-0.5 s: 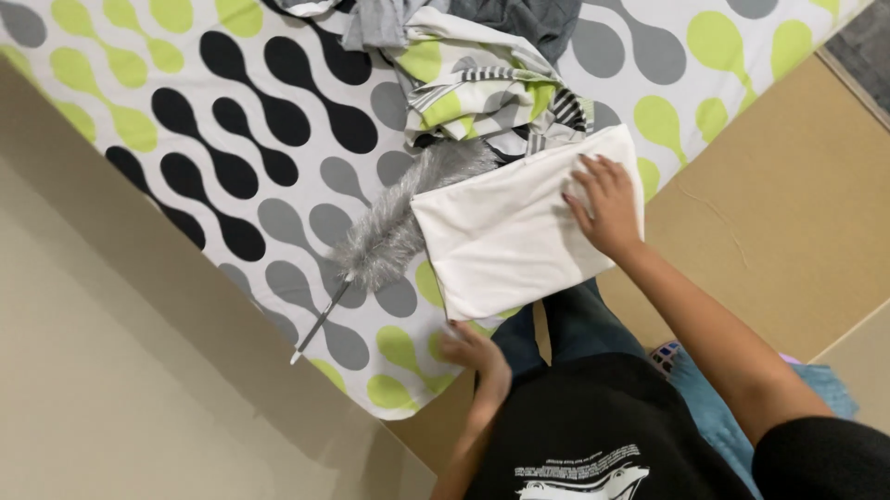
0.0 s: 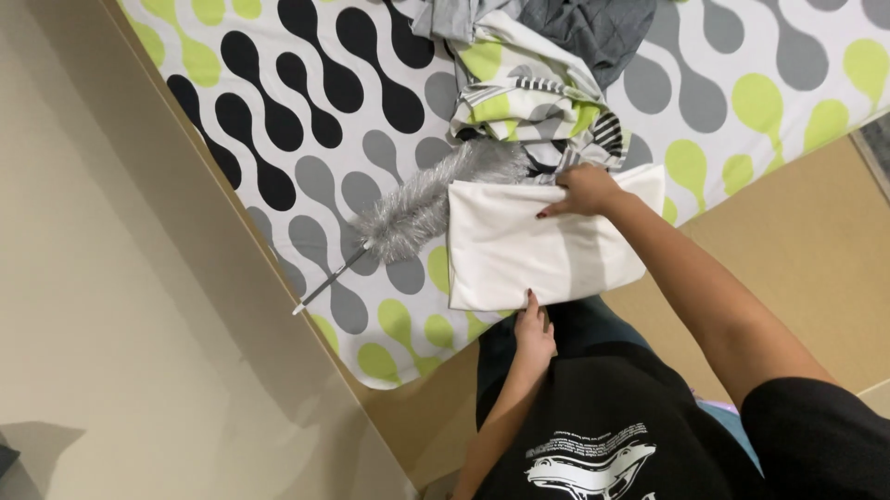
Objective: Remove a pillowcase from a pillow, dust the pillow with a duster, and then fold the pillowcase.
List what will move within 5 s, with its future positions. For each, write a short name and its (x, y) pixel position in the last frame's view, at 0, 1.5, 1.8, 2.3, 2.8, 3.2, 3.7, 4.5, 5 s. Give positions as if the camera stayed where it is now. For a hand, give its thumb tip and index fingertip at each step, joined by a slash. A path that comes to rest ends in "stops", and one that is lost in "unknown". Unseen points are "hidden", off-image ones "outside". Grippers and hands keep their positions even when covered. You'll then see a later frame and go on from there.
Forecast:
white pillowcase: (545, 242) (484, 234) (485, 223) (484, 248) (496, 283) (501, 271) (643, 358) outside outside
left hand: (531, 294)/(529, 295) (435, 268)/(426, 259) (448, 242)/(428, 232) (418, 285)/(433, 266) (439, 314)/(455, 313) (455, 325)/(464, 323) (534, 338)/(535, 322) (682, 403)/(673, 399) outside
right hand: (542, 219)/(558, 184) (538, 262)/(538, 262) (540, 238)/(548, 232) (571, 263)/(561, 246) (577, 291)/(554, 296) (537, 328)/(527, 320) (641, 372)/(628, 357) (640, 485)/(632, 460) outside

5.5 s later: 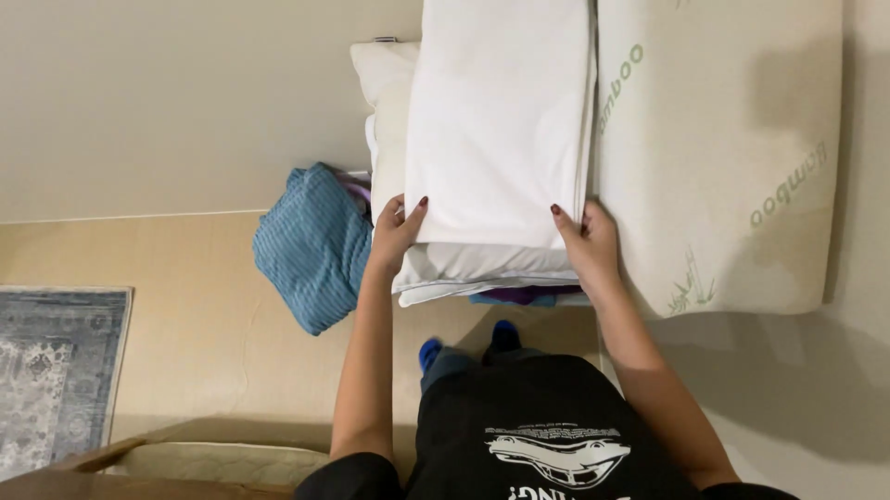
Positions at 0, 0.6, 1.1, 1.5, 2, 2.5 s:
white pillowcase: (502, 118) (474, 172) (440, 203) stops
left hand: (425, 204)/(418, 199) (437, 301)/(423, 284) (520, 284)/(470, 203) (484, 258)/(468, 196) (371, 170)/(348, 149) (429, 399)/(454, 362)
right hand: (554, 208)/(559, 213) (546, 238)/(569, 204) (484, 172)/(488, 145) (483, 209)/(487, 183) (511, 341)/(503, 301) (405, 379)/(368, 378)

